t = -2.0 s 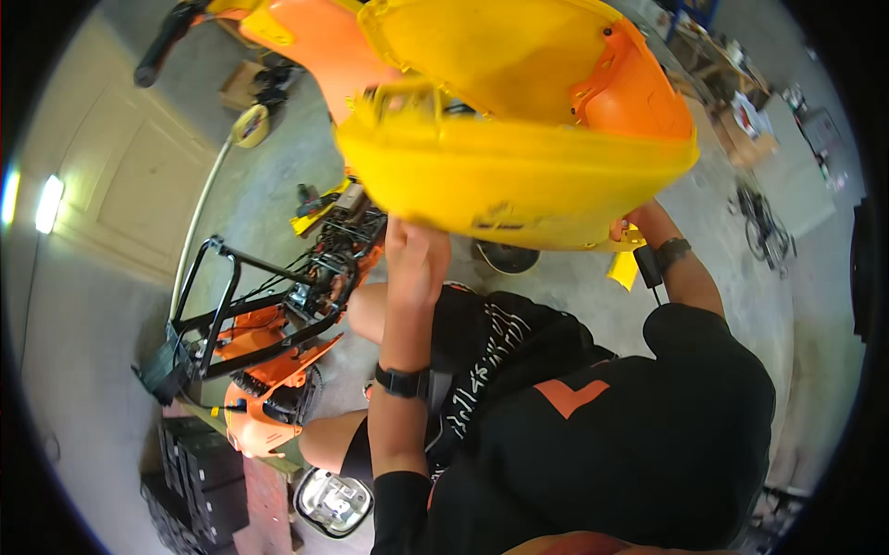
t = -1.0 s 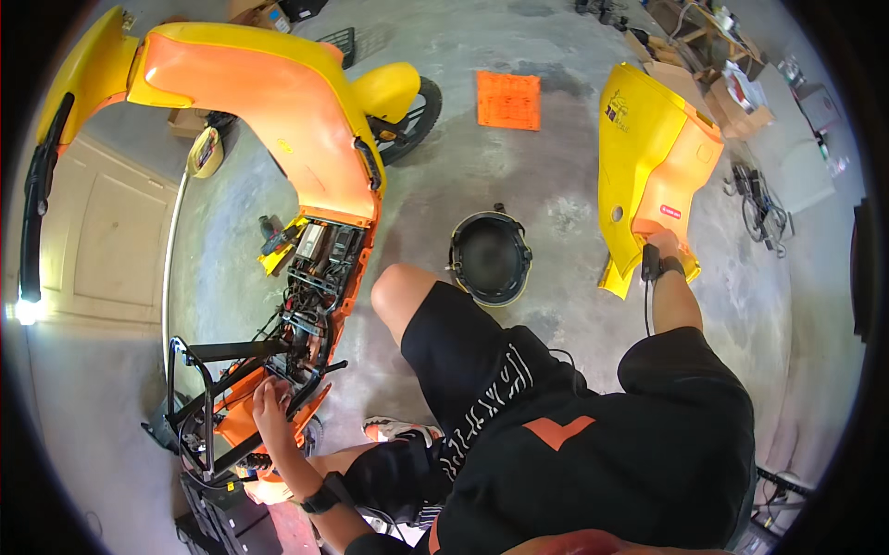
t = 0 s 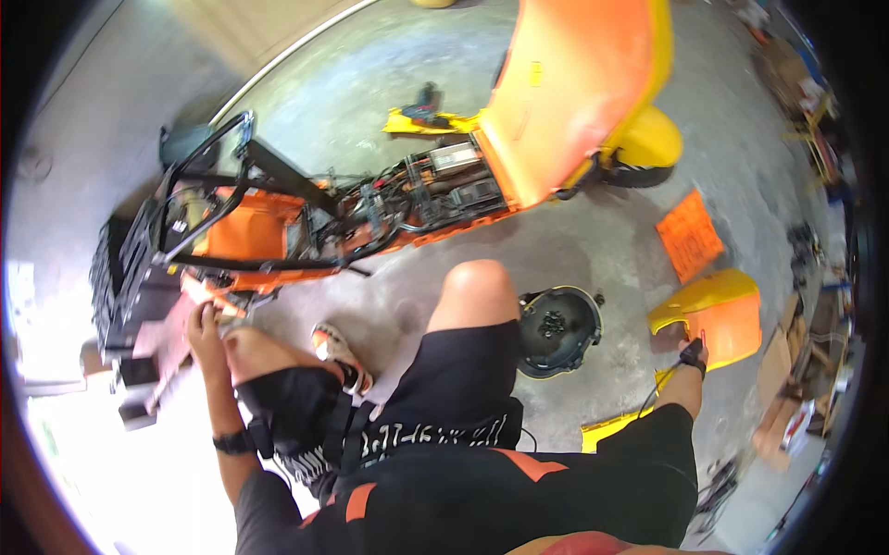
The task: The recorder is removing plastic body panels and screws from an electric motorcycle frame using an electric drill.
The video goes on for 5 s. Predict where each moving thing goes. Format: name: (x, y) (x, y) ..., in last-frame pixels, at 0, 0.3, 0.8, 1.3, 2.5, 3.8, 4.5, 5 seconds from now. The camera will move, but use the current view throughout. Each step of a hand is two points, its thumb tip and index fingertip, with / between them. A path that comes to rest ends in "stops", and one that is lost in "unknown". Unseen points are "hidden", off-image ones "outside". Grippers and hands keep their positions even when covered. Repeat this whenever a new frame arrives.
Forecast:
yellow and orange body fairing: (715, 316) (708, 319) (680, 346) stops
cordless electric drill: (424, 107) (424, 107) (424, 107) (424, 107) (432, 110) (398, 205) (472, 278) (486, 279)
left hand: (207, 307)/(210, 301) (209, 302)/(214, 294) (196, 219)/(187, 207) (214, 227)/(206, 221) (207, 234)/(207, 248) (205, 216)/(209, 227) (211, 224)/(211, 223) (213, 227)/(210, 220)
right hand: (688, 333)/(697, 325) (683, 322)/(685, 322) (690, 221)/(681, 234) (434, 143)/(460, 147) (441, 134)/(452, 120) (435, 237)/(458, 227) (479, 296)/(495, 276) (492, 301)/(500, 289)

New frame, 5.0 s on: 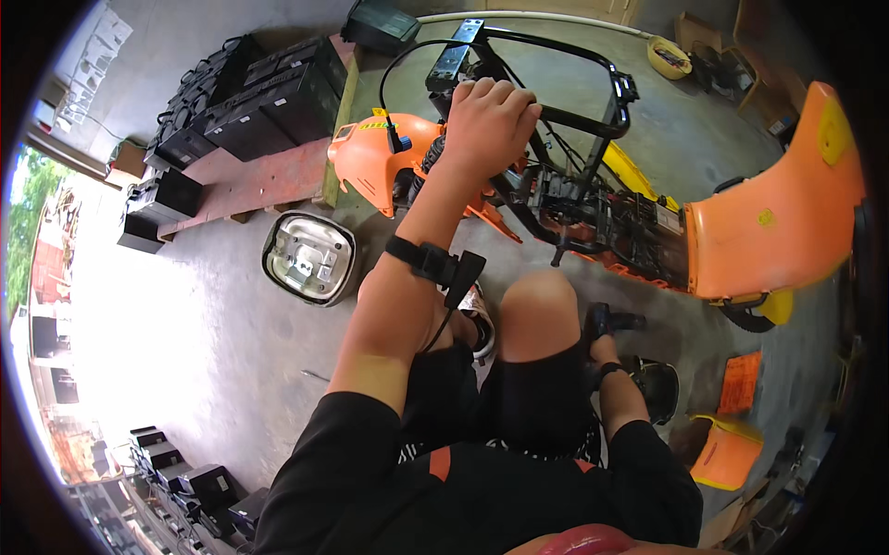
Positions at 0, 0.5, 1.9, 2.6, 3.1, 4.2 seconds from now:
orange pronged inner fender panel: (489, 211) (489, 211) (483, 151) (474, 162) (472, 153) (474, 164)
left hand: (533, 109)/(530, 100) (396, 128)/(396, 121) (467, 179)/(455, 174) (478, 184)/(461, 180) (488, 195)/(478, 173) (491, 201)/(490, 188)
right hand: (593, 341)/(602, 334) (658, 206)/(642, 215) (507, 175)/(509, 169) (498, 107)/(487, 113) (500, 100)/(485, 110) (512, 121)/(518, 127)

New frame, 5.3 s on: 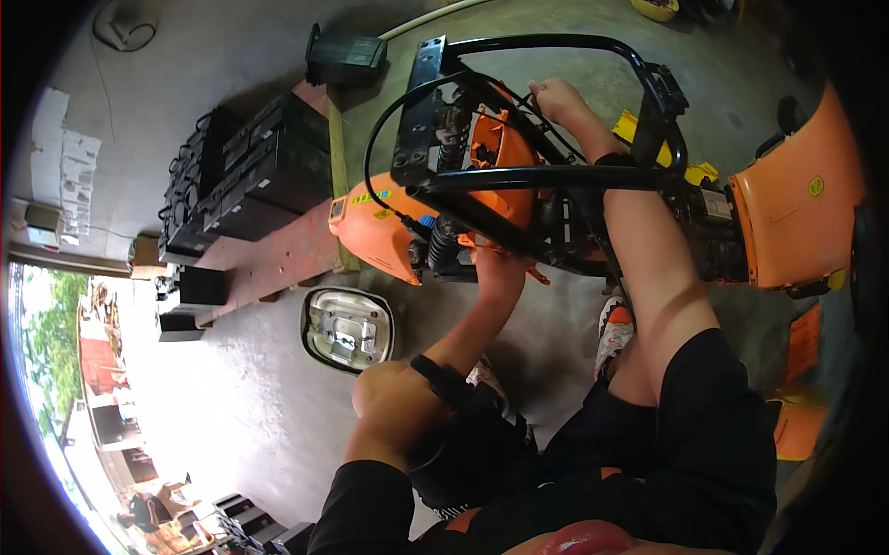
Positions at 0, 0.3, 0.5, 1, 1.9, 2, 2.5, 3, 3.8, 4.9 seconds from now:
orange pronged inner fender panel: (503, 173) (511, 181) (513, 177) (509, 181) (508, 184) (508, 185) (510, 172) (515, 171) (507, 166) (508, 200)
left hand: (527, 254)/(522, 236) (507, 248)/(517, 235) (501, 251)/(509, 239) (502, 248)/(507, 241) (511, 251)/(519, 240) (513, 250)/(522, 243) (518, 250)/(521, 242) (512, 250)/(512, 243) (519, 238)/(518, 219) (512, 230)/(496, 229)
right hand: (524, 89)/(534, 103) (534, 71)/(533, 86) (544, 50)/(543, 67) (510, 84)/(515, 96) (513, 72)/(511, 78) (516, 69)/(513, 74) (533, 61)/(529, 63) (548, 49)/(548, 56) (545, 62)/(550, 64) (599, 154)/(603, 155)

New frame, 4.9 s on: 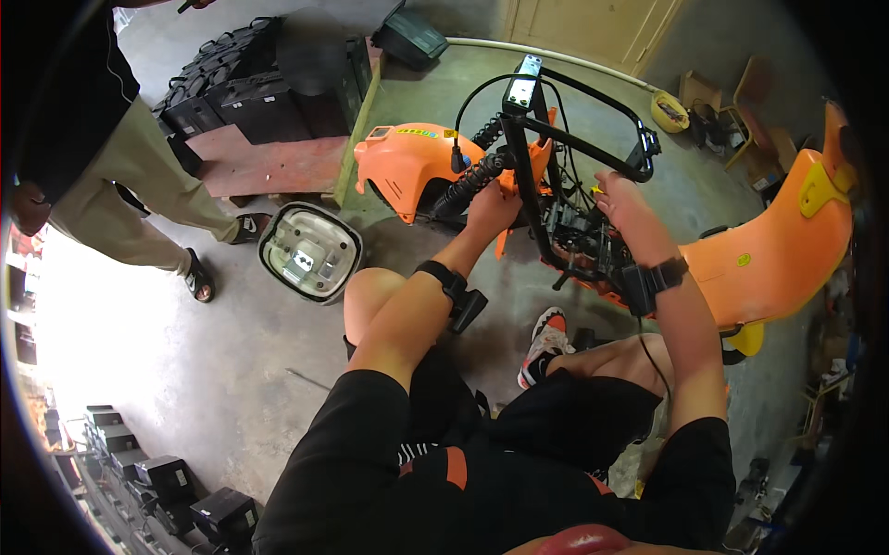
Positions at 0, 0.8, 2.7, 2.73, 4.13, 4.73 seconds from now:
orange pronged inner fender panel: (522, 178) (518, 185) (529, 179) (531, 179) (512, 233) (505, 248)
left hand: (518, 198)/(503, 197) (501, 208)/(496, 210) (490, 204)/(492, 206) (491, 204)/(493, 206) (508, 221)/(494, 208) (500, 270)/(491, 263)
right hand: (595, 172)/(595, 177) (523, 206)/(541, 181) (507, 202)/(522, 200) (508, 202)/(523, 200) (522, 197)/(534, 198) (524, 203)/(537, 203)

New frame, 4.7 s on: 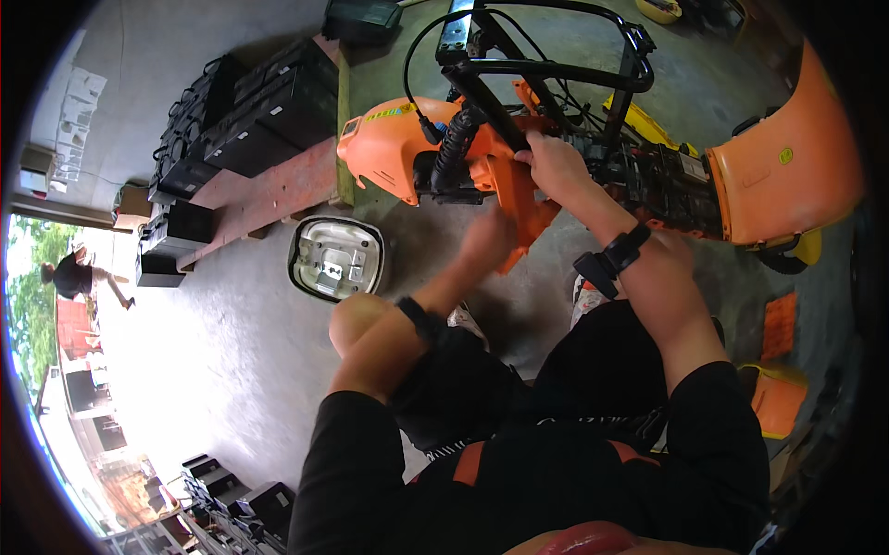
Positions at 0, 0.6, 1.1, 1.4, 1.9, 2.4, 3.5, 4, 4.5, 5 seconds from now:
orange pronged inner fender panel: (517, 205) (522, 225) (520, 241) (527, 269) (514, 284) (490, 262) (469, 275) (491, 259) (535, 264) (716, 240)
left hand: (518, 230)/(507, 225) (529, 274)/(515, 278) (524, 282)/(521, 285) (535, 326)/(531, 335) (500, 337)/(489, 345) (491, 268)/(492, 256) (505, 278)/(515, 266) (495, 266)/(491, 252) (550, 219)/(538, 194) (613, 189)/(606, 159)
right hand: (519, 152)/(534, 147) (516, 151)/(531, 147) (517, 152)/(528, 145) (517, 151)/(529, 142) (517, 151)/(532, 144) (523, 191)/(534, 181) (534, 261)/(520, 228) (549, 227)/(552, 224) (597, 253)/(598, 248) (791, 246)/(791, 243)

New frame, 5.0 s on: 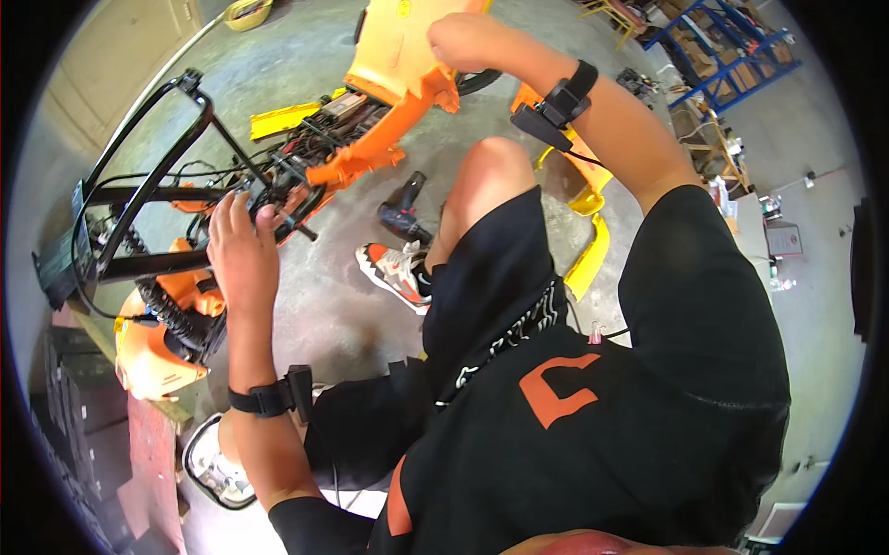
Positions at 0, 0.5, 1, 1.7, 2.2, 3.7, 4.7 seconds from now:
orange pronged inner fender panel: (389, 132) (611, 109) (655, 304) (554, 281) (543, 280) hidden hidden
orange rear mudguard with sticker: (153, 354) (153, 354) (153, 354) (153, 354) (153, 354) (152, 358) (128, 353)
left hand: (265, 210)/(242, 196) (284, 200)/(272, 196) (308, 225)/(300, 213) (299, 240)/(293, 234) (282, 224)/(280, 220) (170, 368)/(175, 374) (164, 363)/(132, 385)
right hand: (452, 56)/(452, 54) (679, 135)/(682, 135) (688, 285)/(686, 292) (554, 326)/(552, 328) (566, 297)/(573, 305) (179, 232)/(178, 193) (185, 272)/(186, 246)

